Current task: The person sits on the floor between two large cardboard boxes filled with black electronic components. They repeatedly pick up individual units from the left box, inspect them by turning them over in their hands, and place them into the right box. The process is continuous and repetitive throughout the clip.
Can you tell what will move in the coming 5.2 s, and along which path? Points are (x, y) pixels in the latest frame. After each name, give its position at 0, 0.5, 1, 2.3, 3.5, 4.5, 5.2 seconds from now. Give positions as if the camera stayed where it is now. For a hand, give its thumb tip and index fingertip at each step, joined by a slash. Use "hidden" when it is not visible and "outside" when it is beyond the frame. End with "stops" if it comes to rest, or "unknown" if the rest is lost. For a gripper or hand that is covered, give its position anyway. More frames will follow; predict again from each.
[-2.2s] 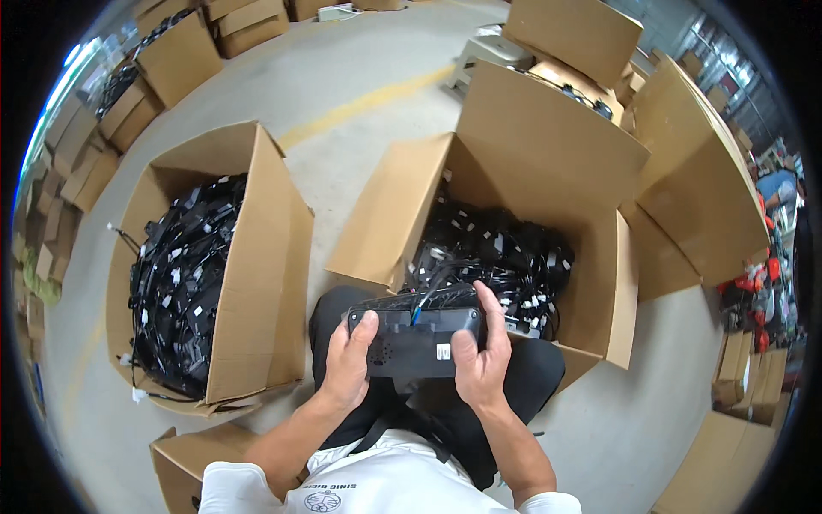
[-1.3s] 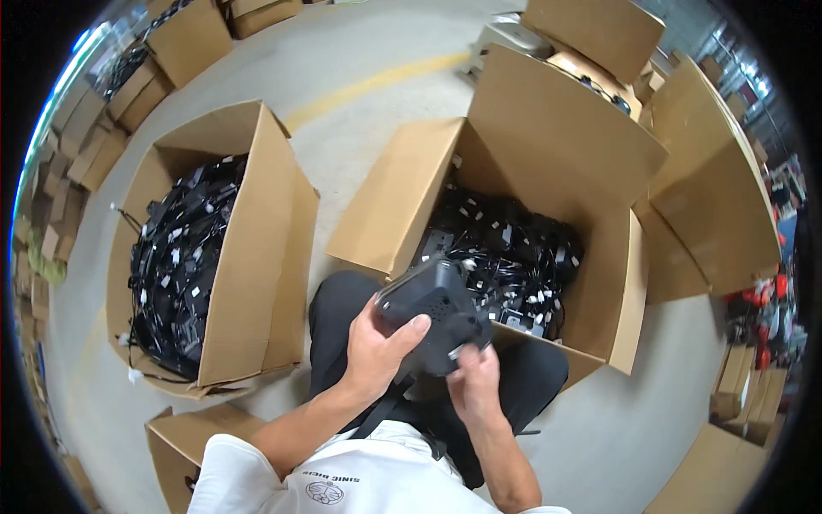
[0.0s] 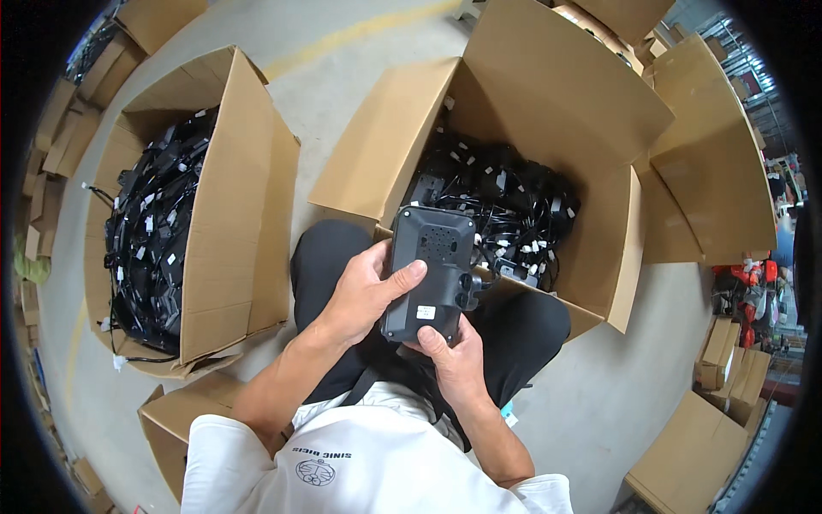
black display unit: (429, 274) (429, 277) (436, 281) (451, 322) (496, 197) (622, 57) (616, 55)
black display unit: hidden hidden hidden (460, 297) (420, 188) (438, 165) (516, 248)
left hand: (424, 263)/(423, 251) (425, 263)/(425, 255) (437, 280)/(428, 255) (443, 349)/(445, 280) (429, 176)/(443, 177) (427, 136)/(437, 140) (513, 263)/(509, 233)
right hand: (425, 326)/(424, 311) (426, 328)/(425, 314) (435, 329)/(434, 315) (459, 345)/(470, 281) (554, 180)/(561, 158) (647, 54)/(642, 53) (514, 260)/(514, 230)

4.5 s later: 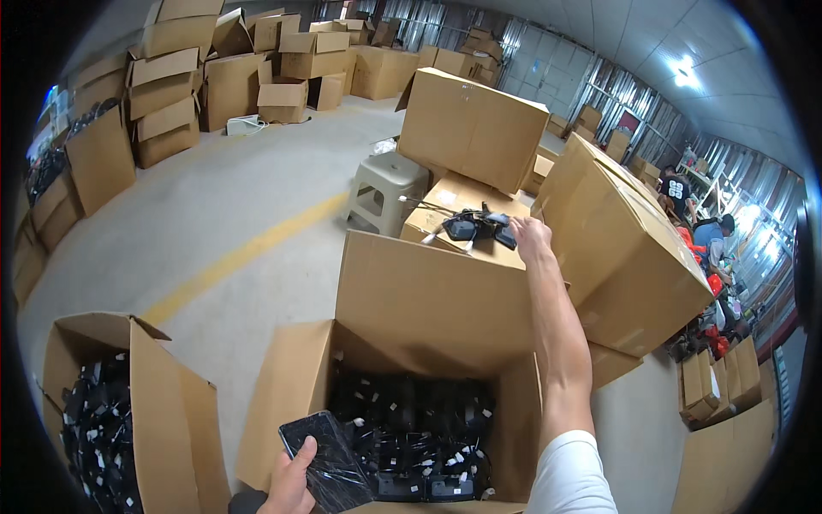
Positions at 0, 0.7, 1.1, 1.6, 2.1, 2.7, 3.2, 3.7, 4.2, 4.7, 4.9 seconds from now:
black display unit: (326, 460) outside outside outside outside outside outside outside outside hidden hidden
black display unit: hidden hidden hidden hidden hidden (121, 496) outside outside outside outside (366, 445)
left hand: (309, 439)/(322, 432) outside outside outside outside/(123, 502) (121, 511)/(111, 498) outside outside outside outside (383, 481)/(362, 446)
right hand: (527, 213)/(521, 213) outside outside outside outside outside outside outside outside outside/(418, 505) outside/(358, 482)

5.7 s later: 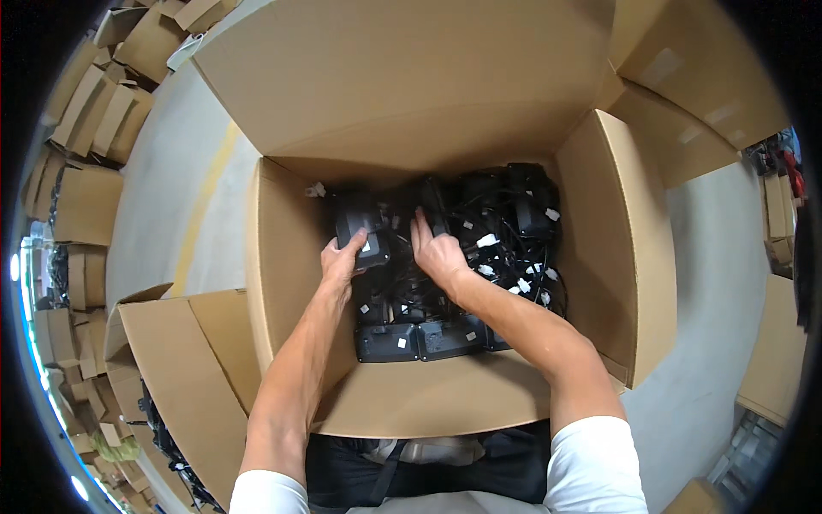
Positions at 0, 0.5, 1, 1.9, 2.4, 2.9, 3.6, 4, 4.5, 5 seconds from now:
black display unit: (362, 231) (399, 228) hidden hidden hidden hidden hidden hidden hidden hidden
black display unit: hidden hidden hidden (187, 446) (235, 481) (222, 448) (253, 501) (290, 502) (286, 500) hidden
black display unit: hidden hidden hidden (164, 502) (164, 502) (138, 476) outside outside outside (228, 370)
left hand: (367, 230)/(360, 233) (396, 220)/(386, 225) (397, 246)/(382, 237) (198, 454)/(184, 451) (180, 435)/(184, 427) (156, 466)/(150, 457) outside/(220, 471) outside/(265, 488) outside/(264, 484) (255, 392)/(255, 363)
right hand: (432, 244)/(421, 217) (458, 238)/(452, 209) (455, 254)/(449, 194) (201, 450)/(208, 427) (224, 478)/(216, 461) (247, 484)/(232, 443) outside/(300, 495) outside/(330, 497) outside/(355, 484) (350, 397)/(343, 365)

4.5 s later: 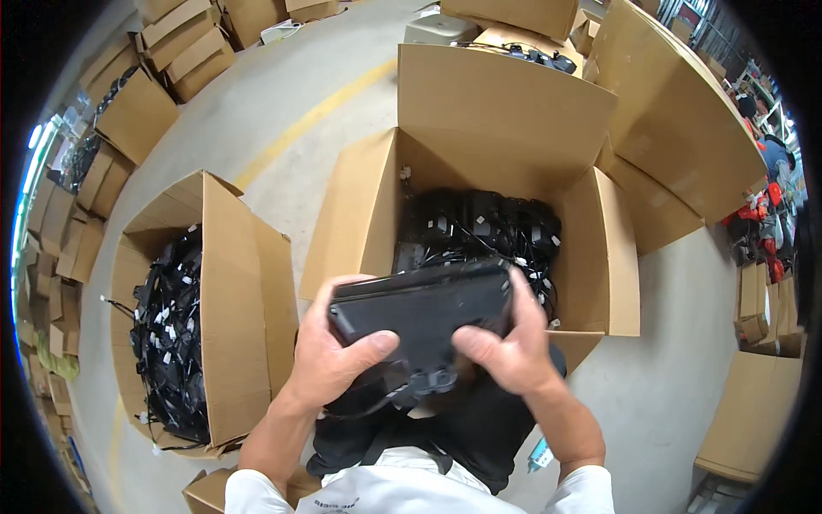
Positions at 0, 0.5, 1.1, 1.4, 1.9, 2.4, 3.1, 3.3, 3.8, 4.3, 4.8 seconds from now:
black display unit: (421, 319) (387, 198) (434, 190) (421, 202) (419, 209) hidden hidden hidden hidden hidden hidden
black display unit: hidden hidden hidden hidden hidden hidden hidden (169, 326) (97, 332) (156, 281) (287, 194)
left hand: (401, 342)/(373, 286) (376, 234)/(368, 229) (427, 211)/(414, 204) (414, 213)/(405, 214) (412, 215)/(409, 222) (424, 217)/(410, 224) (187, 344)/(170, 320) (167, 328)/(156, 312) (74, 354)/(71, 339) (105, 333)/(121, 321) (213, 307)/(196, 290)
right hand: (453, 341)/(476, 264) (416, 290)/(405, 278) (435, 234)/(437, 218) (445, 233)/(446, 213) (449, 236)/(444, 216) (468, 200)/(465, 189) (509, 265)/(507, 246) (471, 268)/(467, 246) (263, 322)/(254, 295) (148, 279)/(156, 271) (300, 219)/(297, 189)

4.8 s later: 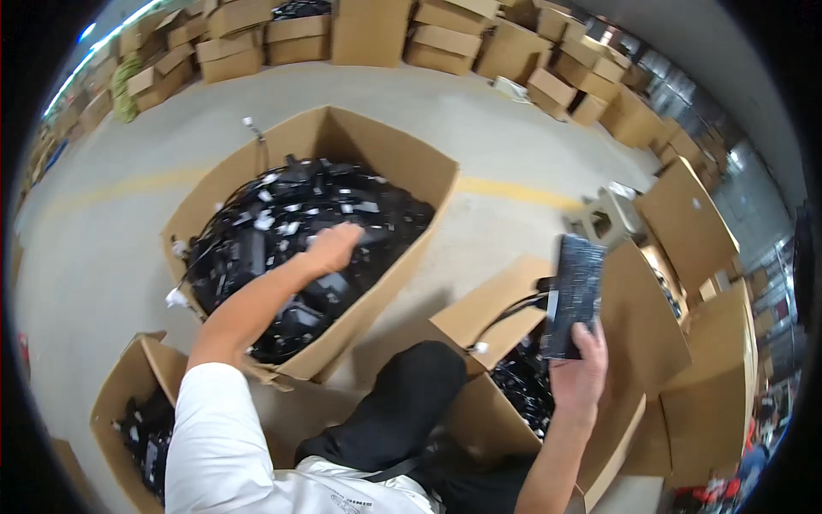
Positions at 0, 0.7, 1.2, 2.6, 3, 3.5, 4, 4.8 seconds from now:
black display unit: (574, 296) (511, 294) (493, 391) (509, 374) (511, 369) (513, 362) stops
black display unit: (360, 240) (496, 295) (511, 370) hidden hidden hidden hidden hidden
black display unit: hidden (257, 252) (257, 252) (257, 252) (257, 252) (240, 264) (369, 302) (548, 327)
black display unit: hidden (329, 281) (329, 281) (329, 281) (329, 281) (329, 281) (340, 271) (370, 244)
left hand: (357, 254)/(355, 227) (490, 367)/(484, 298) (492, 409)/(490, 362) (578, 328)/(557, 316) (537, 351)/(536, 320) (242, 264)/(235, 243) (347, 296)/(360, 270) (345, 226)/(347, 215)
right hand: (584, 324)/(582, 300) (508, 363)/(519, 324) (557, 385)/(551, 367) (511, 377)/(503, 383) (492, 388)/(498, 388) (521, 385)/(525, 380) (395, 324)/(412, 266) (568, 344)/(578, 330)

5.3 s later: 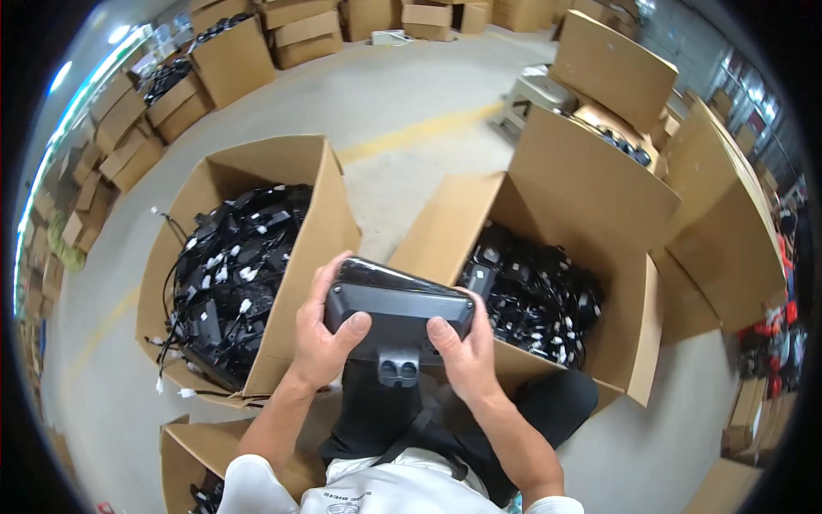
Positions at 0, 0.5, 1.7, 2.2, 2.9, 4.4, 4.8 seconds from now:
black display unit: (401, 275) (458, 313) (503, 330) (493, 333) hidden hidden hidden
black display unit: (398, 319) (431, 344) (496, 361) (492, 360) (512, 316) (502, 299) hidden
black display unit: hidden hidden hidden hidden hidden (210, 369) (235, 276)
left hand: (369, 317)/(346, 259) (417, 345)/(390, 311) (486, 376)/(475, 336) (483, 375)/(475, 334) (491, 311)/(492, 275) (203, 375)/(203, 350) (218, 293)/(216, 279)
right hand: (431, 316)/(445, 288) (458, 347)/(471, 325) (513, 366)/(522, 334) (517, 361)/(516, 334) (532, 347)/(539, 306) (540, 295)/(541, 303) (370, 306)/(369, 263)

